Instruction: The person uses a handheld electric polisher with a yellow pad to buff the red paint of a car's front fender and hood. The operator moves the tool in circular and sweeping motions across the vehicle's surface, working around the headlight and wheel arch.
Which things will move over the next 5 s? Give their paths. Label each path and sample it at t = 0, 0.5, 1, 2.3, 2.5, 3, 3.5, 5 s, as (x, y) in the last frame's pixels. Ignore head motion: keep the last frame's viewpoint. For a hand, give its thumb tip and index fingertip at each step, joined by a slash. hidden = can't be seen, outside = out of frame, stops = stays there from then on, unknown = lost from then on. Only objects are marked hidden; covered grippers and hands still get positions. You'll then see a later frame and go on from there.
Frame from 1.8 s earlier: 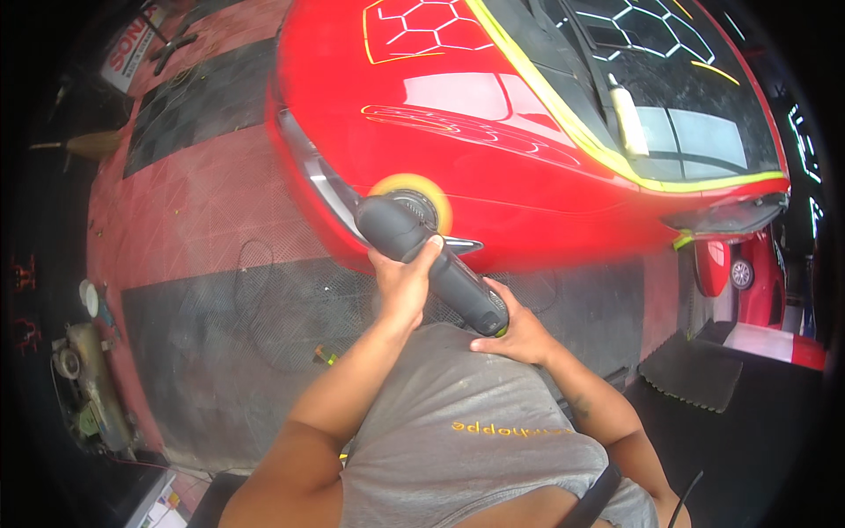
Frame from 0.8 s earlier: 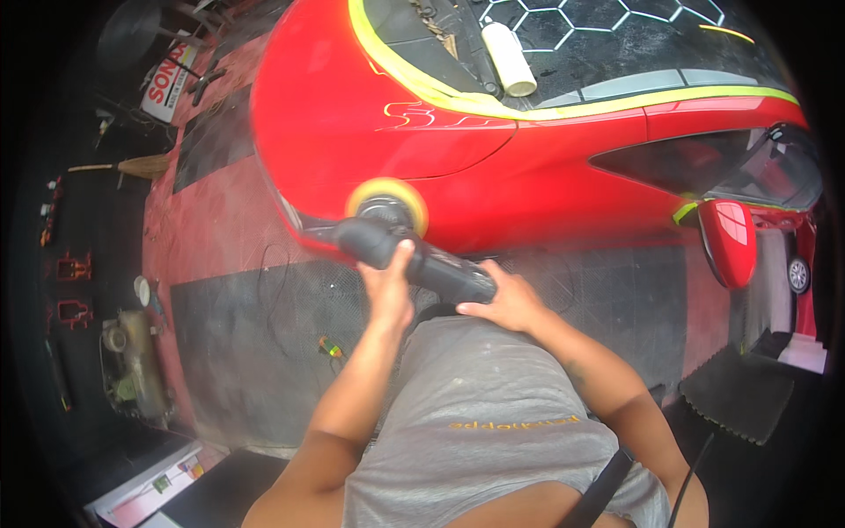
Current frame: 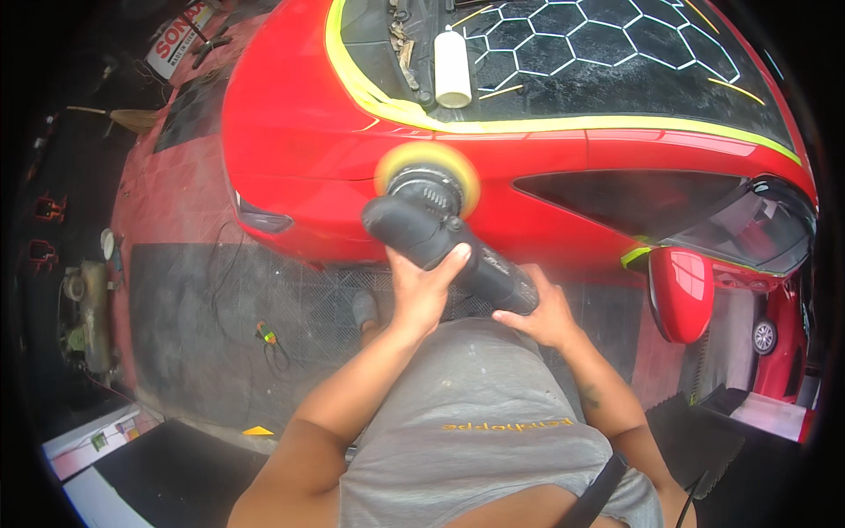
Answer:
black electric polisher with yellow pad: (442, 240) (433, 245) (433, 245) (540, 214) (566, 213) (430, 258) (515, 258) (432, 237)
left hand: (465, 248)/(423, 215) (444, 248)/(405, 229) (451, 254)/(408, 229) (585, 242)/(529, 204) (608, 245)/(544, 204) (440, 260)/(402, 241) (538, 279)/(495, 247) (441, 238)/(416, 218)
right hand: (495, 316)/(515, 269) (491, 318)/(507, 272) (491, 319)/(509, 272) (560, 311)/(579, 272) (577, 313)/(597, 273) (494, 322)/(507, 274) (553, 332)/(570, 288) (495, 319)/(515, 271)

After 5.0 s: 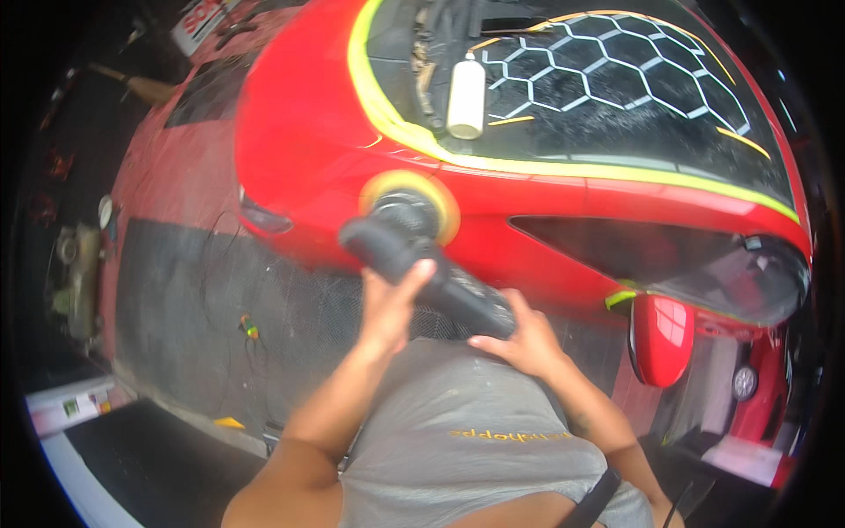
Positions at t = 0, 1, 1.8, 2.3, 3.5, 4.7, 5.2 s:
black electric polisher with yellow pad: (420, 259) (622, 238) (370, 226) (434, 284) (417, 277) (466, 289) (337, 255)
left hand: (428, 262)/(407, 239) (556, 335)/(548, 298) (342, 294)/(357, 256) (372, 317)/(393, 286) (329, 313)/(345, 273) (383, 327)/(389, 279) (265, 290)/(277, 248)
right hand: (473, 344)/(497, 299) (588, 331)/(580, 305) (334, 298)/(406, 276) (465, 289)/(469, 289) (453, 271)/(463, 284) (517, 283)/(515, 294) (366, 250)/(388, 270)

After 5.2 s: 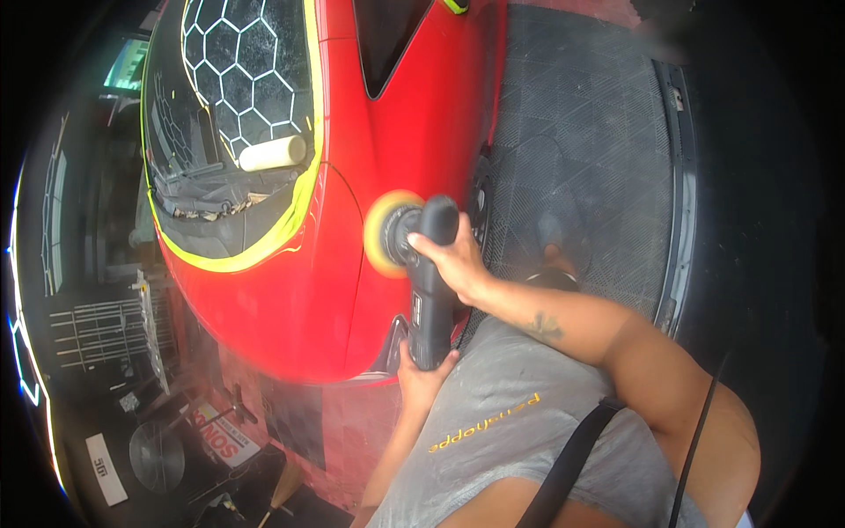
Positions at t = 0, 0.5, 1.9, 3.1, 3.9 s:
black electric polisher with yellow pad: (422, 271) (468, 191) (471, 118) (454, 252) (512, 305)
left hand: (458, 351)/(418, 336) (497, 280)/(451, 256) (511, 202)/(466, 190) (472, 334)/(431, 306) (510, 389)/(466, 354)
right hand: (412, 238)/(438, 219) (468, 143)/(474, 144) (464, 70)/(469, 76) (457, 206)/(463, 195) (548, 264)/(541, 233)

